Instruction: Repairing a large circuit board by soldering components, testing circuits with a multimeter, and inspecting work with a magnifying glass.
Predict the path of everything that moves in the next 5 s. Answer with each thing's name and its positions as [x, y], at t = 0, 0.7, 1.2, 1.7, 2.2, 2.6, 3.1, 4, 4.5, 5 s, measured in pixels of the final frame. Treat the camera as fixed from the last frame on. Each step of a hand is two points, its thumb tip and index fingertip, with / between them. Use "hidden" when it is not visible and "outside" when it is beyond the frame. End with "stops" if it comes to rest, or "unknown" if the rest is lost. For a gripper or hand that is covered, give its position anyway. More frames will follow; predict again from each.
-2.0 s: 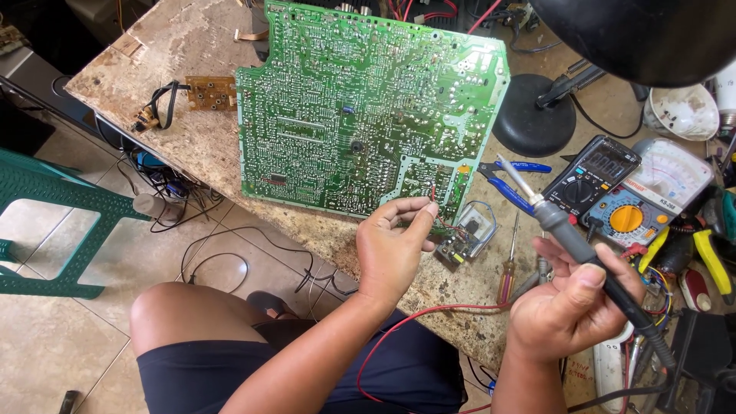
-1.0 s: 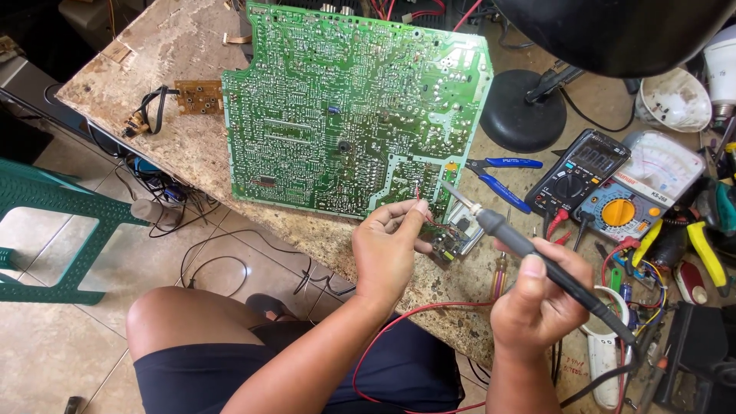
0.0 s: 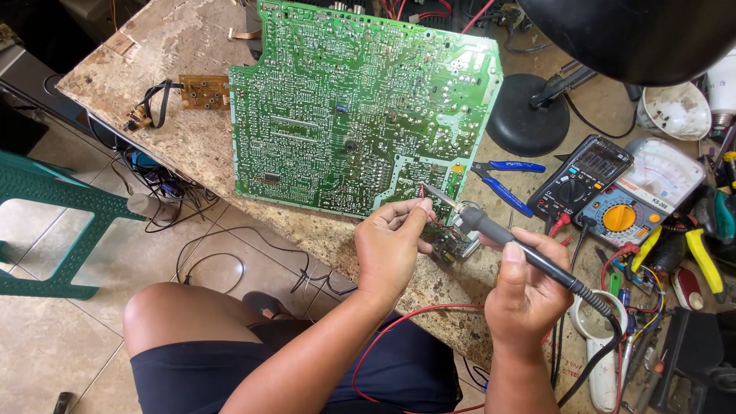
soldering iron: [514, 246] [528, 247] [542, 251] [558, 250] [582, 227] [525, 216] [534, 218] [513, 236] [501, 244] [535, 233]
small power module with heatsink and wires: [457, 239] [459, 237] [459, 236] [459, 236] [457, 236] [462, 237] [474, 239] [448, 263] [438, 275] [434, 276]
left hand: [427, 202]/[431, 209] [426, 202]/[430, 208] [425, 202]/[429, 208] [426, 203]/[429, 207] [428, 202]/[428, 201] [431, 208]/[423, 200] [489, 251]/[473, 234] [421, 228]/[424, 229] [403, 218]/[404, 215] [411, 235]/[409, 234]
right hand: [511, 248]/[516, 236] [533, 257]/[537, 243] [552, 263]/[555, 245] [571, 268]/[575, 252] [541, 244]/[559, 240] [439, 265]/[497, 226] [476, 258]/[503, 229] [426, 280]/[485, 248] [413, 290]/[473, 258] [462, 251]/[511, 244]

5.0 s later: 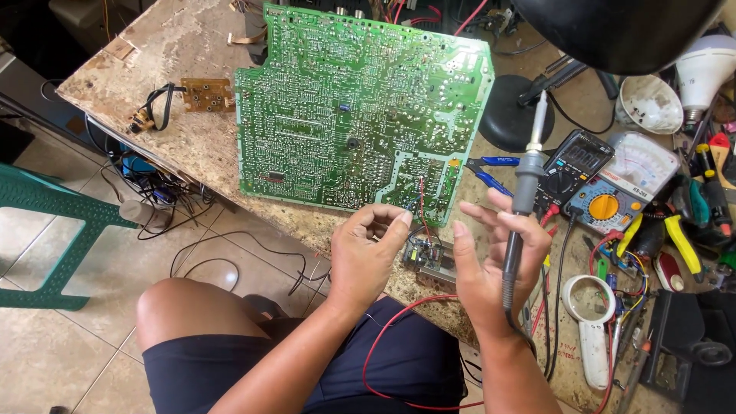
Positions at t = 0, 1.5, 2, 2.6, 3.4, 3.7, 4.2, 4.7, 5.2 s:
soldering iron: [522, 207] hidden [600, 259] [524, 258] [488, 325] [558, 279] [572, 208] [477, 238] [480, 237]
thin piece of solder wire: hidden [301, 288] [301, 288] [301, 288] [327, 318] [428, 285] [363, 161] [392, 150] [392, 147]
left hand: [408, 218]/[407, 216] [364, 349]/[367, 326] [360, 338]/[358, 326] [331, 303]/[389, 278] [418, 314]/[439, 292] [414, 292]/[420, 278] [370, 162]/[364, 161] [383, 159]/[379, 151] [381, 159]/[379, 153]
right hand: [456, 228]/[501, 218] [633, 319]/[610, 283] [621, 278]/[616, 255] [515, 296]/[515, 273] [436, 340]/[473, 343] [509, 309]/[543, 289] [576, 220]/[584, 207] [465, 236]/[477, 229] [467, 235]/[479, 227]

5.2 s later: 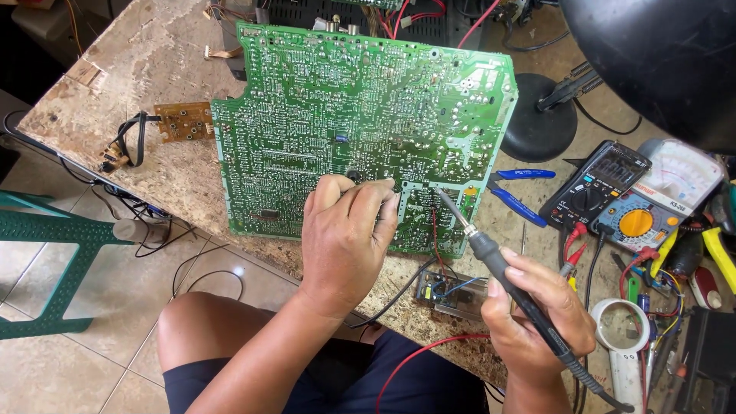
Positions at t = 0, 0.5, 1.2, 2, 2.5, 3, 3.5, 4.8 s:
soldering iron: [513, 285] [524, 284] [713, 303] [690, 365] [682, 374] outside outside [590, 376]
white magnifying glass: [621, 344] [621, 344] [621, 344] [623, 347] [625, 351] [560, 402] [430, 292] [417, 234]
thin piece of solder wire: [407, 187] [404, 188] hidden hidden [220, 317] stops
left hand: [394, 199]/[390, 191] [393, 197]/[390, 188] [253, 299]/[249, 294] [231, 309]/[152, 312] [348, 395]/[316, 383] outside [436, 335]/[434, 288] [382, 258]/[366, 239]
right hand: [496, 281]/[511, 274] [507, 281]/[523, 273] [708, 326]/outside [625, 378]/[653, 365] [609, 369]/[657, 364] outside [505, 413]/outside [540, 369]/[570, 373]

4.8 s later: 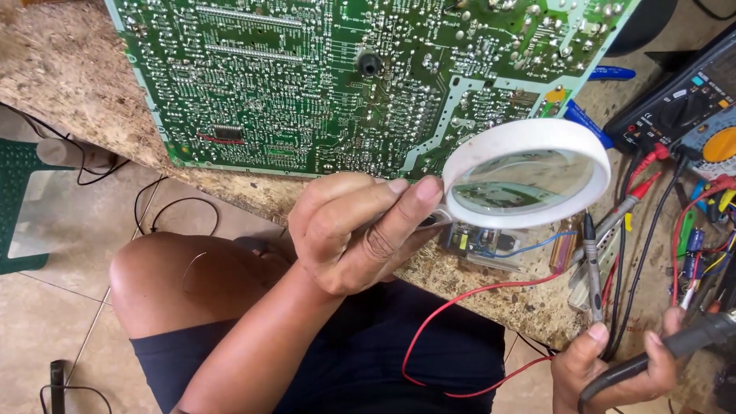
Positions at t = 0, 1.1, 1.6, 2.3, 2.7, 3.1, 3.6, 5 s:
soldering iron: [679, 345] [683, 347] [684, 346] [681, 346] [682, 344] [682, 344] [684, 344] [701, 357]
white magnifying glass: [512, 178] [514, 179] [514, 176] [516, 176] [513, 174] [513, 174] [513, 172] [600, 255]
left hand: [441, 214]/[423, 187] [434, 219]/[427, 190] [434, 213]/[430, 186] [441, 211]/[431, 185] [441, 216]/[427, 183] [443, 214]/[428, 185] [444, 212]/[427, 184] [514, 287]/[506, 247]
right hand: [606, 332]/[647, 339] [612, 332]/[653, 342] [610, 330]/[651, 341] [610, 331]/[650, 341] [609, 329]/[650, 339] [609, 330]/[647, 341] [606, 329]/[645, 339] [619, 338]/[668, 350]

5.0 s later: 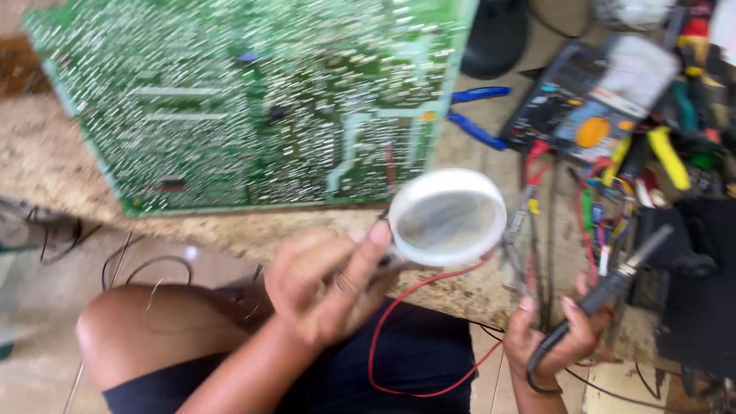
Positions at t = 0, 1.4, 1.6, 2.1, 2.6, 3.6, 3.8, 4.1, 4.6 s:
soldering iron: [590, 304] [691, 362] [697, 366] outside [622, 178] [528, 203] [521, 203] [518, 203] [515, 205]
white magnifying glass: [438, 223] [597, 301] stops
small screwdriver with pink and yellow handle: hidden hidden [478, 194] [338, 279] [288, 217] [317, 226] stops
left hand: [402, 264]/[383, 232] [496, 246]/[508, 226] [529, 259]/[528, 237] [382, 277]/[373, 264] [306, 213]/[280, 204] [334, 206]/[307, 223] [333, 208]/[306, 224] [336, 206]/[309, 223] [338, 207]/[313, 223]
right hand: [531, 303]/[567, 304] [607, 347]/[655, 365] [612, 346]/[663, 364] outside [630, 193]/[628, 161] [508, 208]/[521, 177] [501, 210]/[514, 178] [496, 207]/[509, 178] [491, 207]/[503, 177]

